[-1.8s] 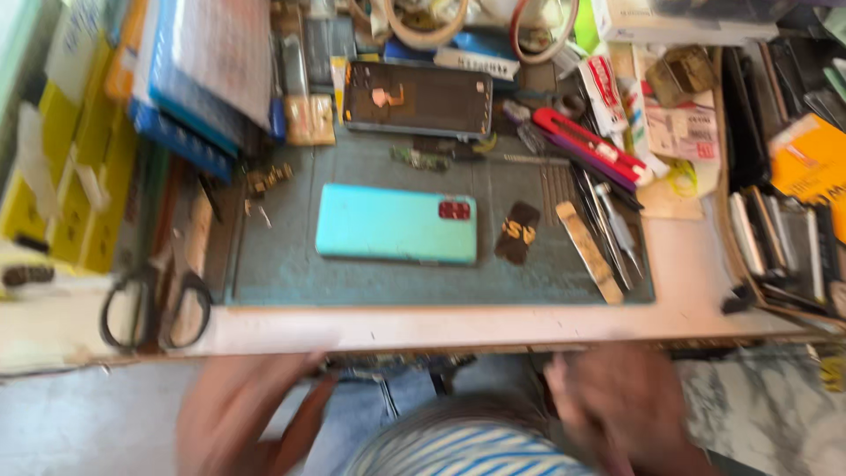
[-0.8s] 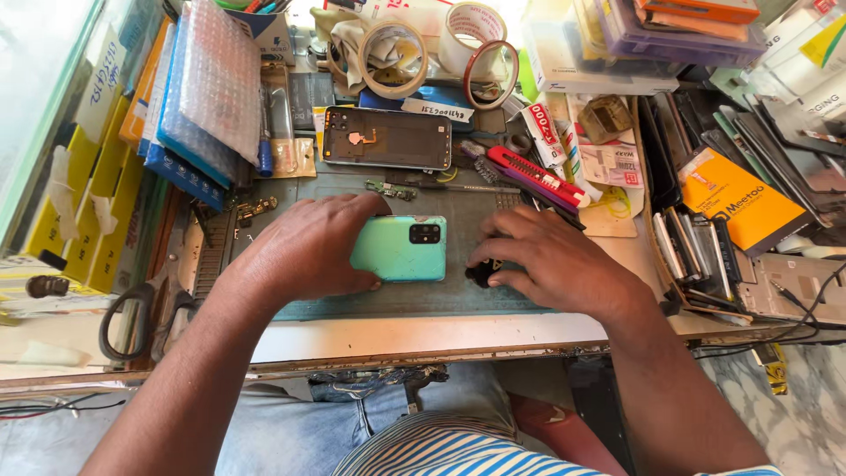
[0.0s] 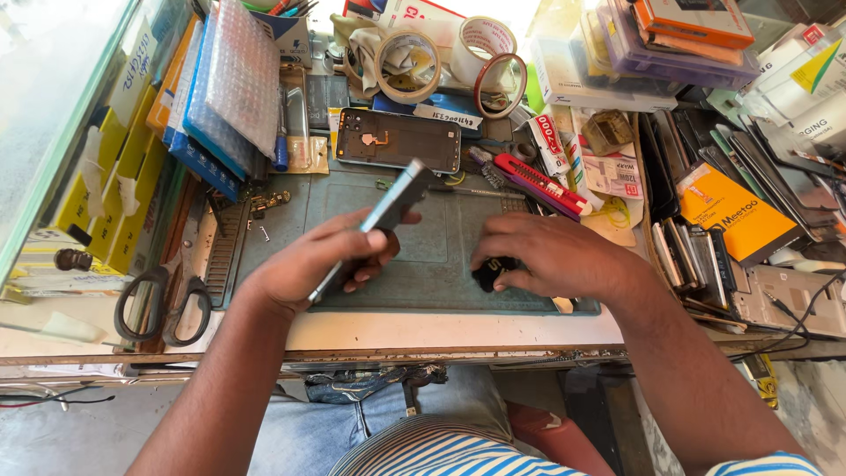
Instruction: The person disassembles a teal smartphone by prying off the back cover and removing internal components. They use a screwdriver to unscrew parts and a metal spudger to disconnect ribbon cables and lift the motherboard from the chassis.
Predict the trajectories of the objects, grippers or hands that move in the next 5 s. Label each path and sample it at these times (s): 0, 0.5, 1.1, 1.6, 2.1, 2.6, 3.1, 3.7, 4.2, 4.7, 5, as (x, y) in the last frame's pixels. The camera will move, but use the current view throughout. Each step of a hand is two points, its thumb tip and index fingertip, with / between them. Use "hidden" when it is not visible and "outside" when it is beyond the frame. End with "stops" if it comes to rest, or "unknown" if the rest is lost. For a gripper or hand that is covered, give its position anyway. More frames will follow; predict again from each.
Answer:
teal smartphone: (370, 230) (383, 241) (378, 249) (378, 251) (425, 227) (439, 254) (443, 270) (441, 272) (396, 251) (384, 244) (385, 242)
teal phone back cover: hidden hidden hidden hidden hidden (443, 251) (443, 267) (441, 272) (396, 251) (379, 246) (382, 243)
flat black pry tool: (493, 271) (494, 257) (488, 260) (488, 260) (492, 264) (539, 243) (536, 284) (501, 347) (485, 366) (480, 340) (478, 326)
left hand: (382, 242)/(416, 220) (377, 220)/(408, 221) (374, 204)/(395, 212) (377, 205)/(397, 219) (421, 250)/(418, 206) (425, 271)/(433, 247) (415, 287)/(420, 263) (425, 278)/(420, 222) (377, 242)/(386, 214) (361, 226)/(382, 202) (363, 215)/(367, 193)
right hand: (500, 293)/(484, 265) (485, 267)/(487, 252) (485, 268)/(488, 257) (485, 268)/(488, 257) (488, 270)/(491, 258) (518, 251)/(524, 227) (512, 282)/(513, 264) (477, 343)/(491, 320) (455, 357)/(470, 342) (458, 336)/(469, 321) (457, 327)/(464, 313)

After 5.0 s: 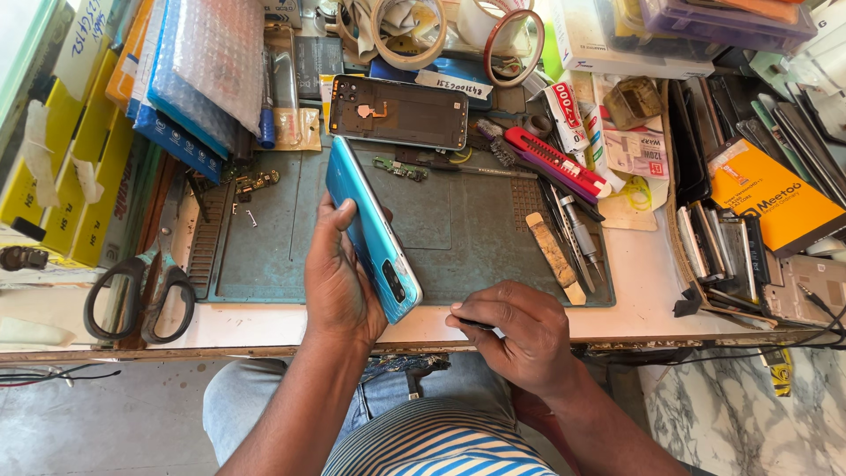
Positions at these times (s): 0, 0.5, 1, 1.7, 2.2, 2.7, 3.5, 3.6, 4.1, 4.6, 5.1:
teal smartphone: (374, 230) (377, 235) (415, 271) (452, 259) (434, 256) (442, 256) (439, 259) (438, 260) (427, 255) (419, 259) (419, 264)
teal phone back cover: (370, 231) (373, 236) (415, 271) (454, 265) (434, 260) (442, 263) (439, 266) (438, 267) (425, 262) (420, 269) (423, 275)
flat black pry tool: (475, 323) (471, 317) (511, 290) (552, 234) (545, 245) (536, 254) (490, 255) (470, 256) (455, 243) (418, 247) (413, 253)
left hand: (346, 203)/(353, 176) (350, 202)/(365, 193) (428, 243)/(409, 180) (414, 293)/(414, 271) (399, 272)/(404, 249) (403, 269)/(405, 249) (401, 273)/(403, 252) (400, 274)/(402, 255) (419, 279)/(392, 249) (412, 277)/(385, 261) (405, 272)/(384, 262)
right hand: (452, 324)/(460, 311) (454, 319)/(454, 305) (483, 297)/(483, 273) (536, 252)/(534, 229) (529, 247)/(526, 230) (520, 259)/(518, 242) (497, 267)/(480, 249) (489, 270)/(467, 251) (448, 259)/(439, 237) (420, 261)/(411, 237) (421, 260)/(406, 248)

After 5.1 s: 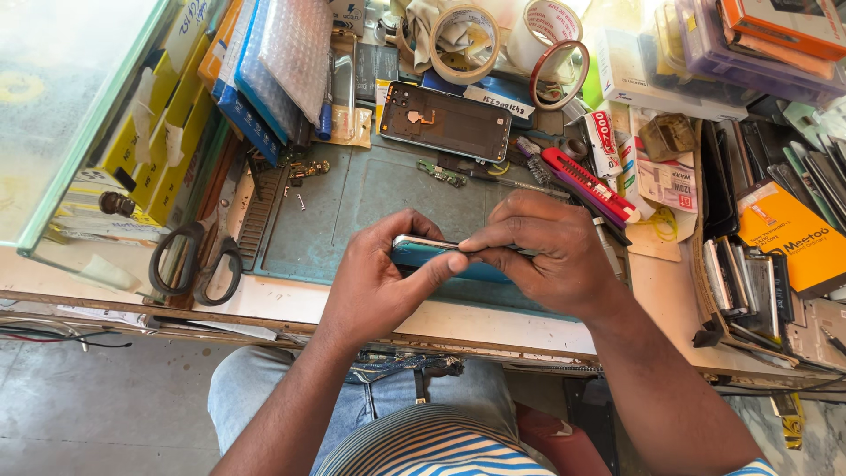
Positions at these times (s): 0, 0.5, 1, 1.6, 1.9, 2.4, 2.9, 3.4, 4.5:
teal smartphone: (473, 259) (470, 254) (472, 245) (469, 227) (469, 242) (463, 238) (455, 241) (433, 241) (429, 251)
teal phone back cover: (476, 270) (470, 269) (473, 265) (465, 250) (466, 286) (461, 306) (517, 295) (588, 245) (559, 230)
flat black pry tool: (472, 247) (473, 252) (539, 216) (536, 236) (538, 273) (524, 327) (591, 324) (659, 292) (633, 265)
left hand: (461, 265)/(439, 255) (433, 251)/(429, 248) (431, 237)/(424, 241) (419, 193)/(419, 207) (412, 197)/(422, 205) (413, 199)/(435, 213) (405, 201)/(426, 219) (379, 198)/(402, 210) (391, 224)/(363, 187)
right hand: (476, 256)/(468, 242) (473, 260)/(470, 244) (519, 223)/(525, 206) (507, 268)/(514, 233) (509, 298)/(517, 276) (509, 337)/(513, 331) (563, 325)/(575, 327) (630, 285)/(643, 290) (606, 265)/(620, 265)

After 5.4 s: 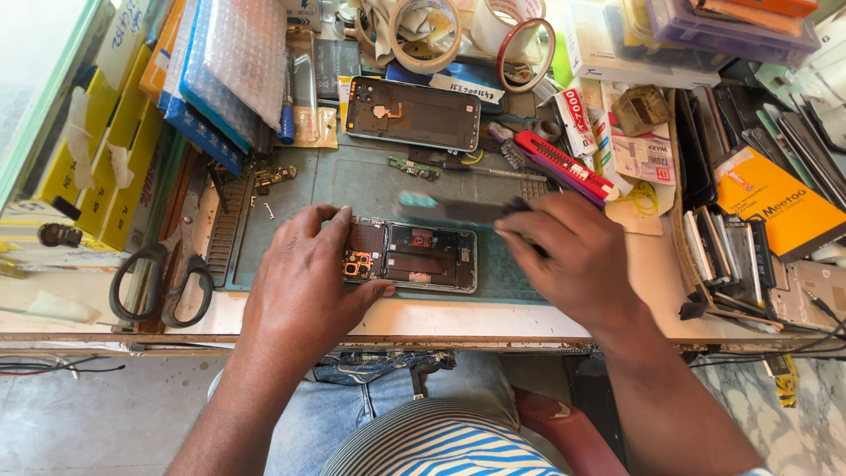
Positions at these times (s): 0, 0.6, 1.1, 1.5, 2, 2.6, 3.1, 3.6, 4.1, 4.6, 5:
teal phone back cover: (461, 212) (410, 198) (408, 189) stops
flat black pry tool: (518, 212) (451, 197) hidden hidden hidden hidden (519, 172) (512, 174) stops
small green circuit board: (414, 169) (414, 169) (414, 169) (400, 164) (347, 172) (275, 184) stops
perforated metal tweezers: (581, 242) (581, 242) (581, 242) (581, 242) (581, 242) (581, 242) (581, 242) (581, 242) (580, 225) (588, 222) (597, 221)
left hand: (384, 287)/(344, 208) (389, 282)/(340, 210) (395, 276)/(352, 200) (407, 295)/(362, 213) (408, 296)/(358, 213) (415, 305)/(363, 220) (408, 290)/(353, 199) (392, 282)/(349, 203) (398, 284)/(352, 200) (394, 286)/(355, 202) (393, 285)/(355, 208)
right hand: (501, 235)/(511, 224) (452, 236)/(449, 214) (464, 187)/(452, 179) (439, 176)/(429, 165) (401, 162)/(404, 151) (315, 160)/(298, 148) (530, 169)/(522, 117) (578, 253)/(585, 233) (582, 270)/(593, 245) (583, 272)/(594, 243) (600, 266)/(616, 245)

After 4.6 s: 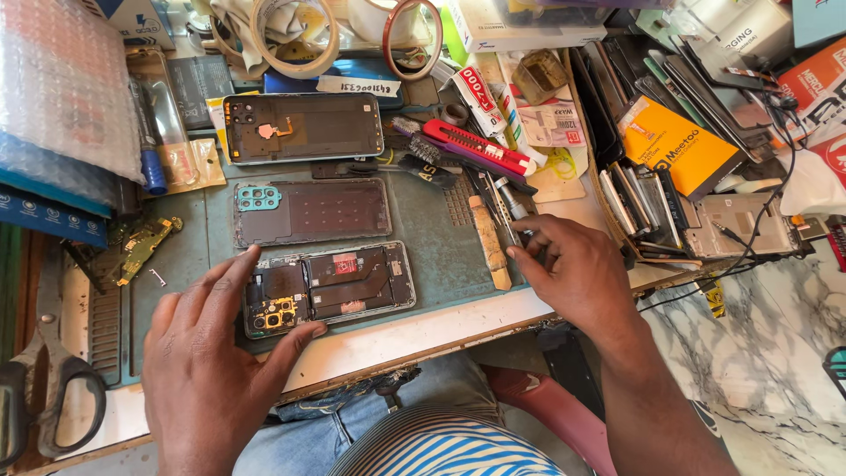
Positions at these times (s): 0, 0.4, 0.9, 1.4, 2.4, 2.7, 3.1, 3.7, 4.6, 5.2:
grey precision screwdriver: (514, 204) (514, 204) (520, 205) (457, 184) (417, 224) (416, 229) (412, 235) (407, 235) (391, 244) (393, 243)
left hand: (318, 329)/(247, 247) (318, 327)/(249, 254) (318, 329)/(251, 252) (292, 324)/(219, 266) (224, 314)/(210, 306) (219, 310)/(209, 302) (231, 308)/(218, 297) (248, 307)/(226, 294) stops
right hand: (516, 254)/(521, 222) (531, 243)/(542, 219) (521, 219)/(531, 192) (467, 187)/(478, 161) (419, 230)/(439, 170) (418, 239)/(435, 178) (415, 243)/(432, 183) (409, 247)/(423, 188) (440, 233)/(405, 188) (428, 238)/(400, 195)

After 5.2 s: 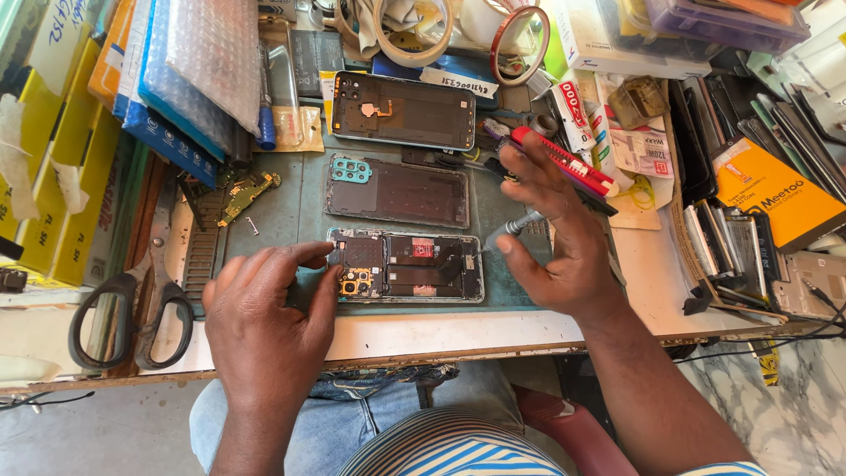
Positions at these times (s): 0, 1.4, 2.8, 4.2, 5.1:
grey precision screwdriver: (510, 229) (508, 228) (508, 229) (474, 154) (525, 266)
right hand: (512, 237)/(503, 189) (512, 238)/(502, 186) (516, 230)/(502, 190) (469, 155)/(473, 145) (504, 290)/(532, 231)

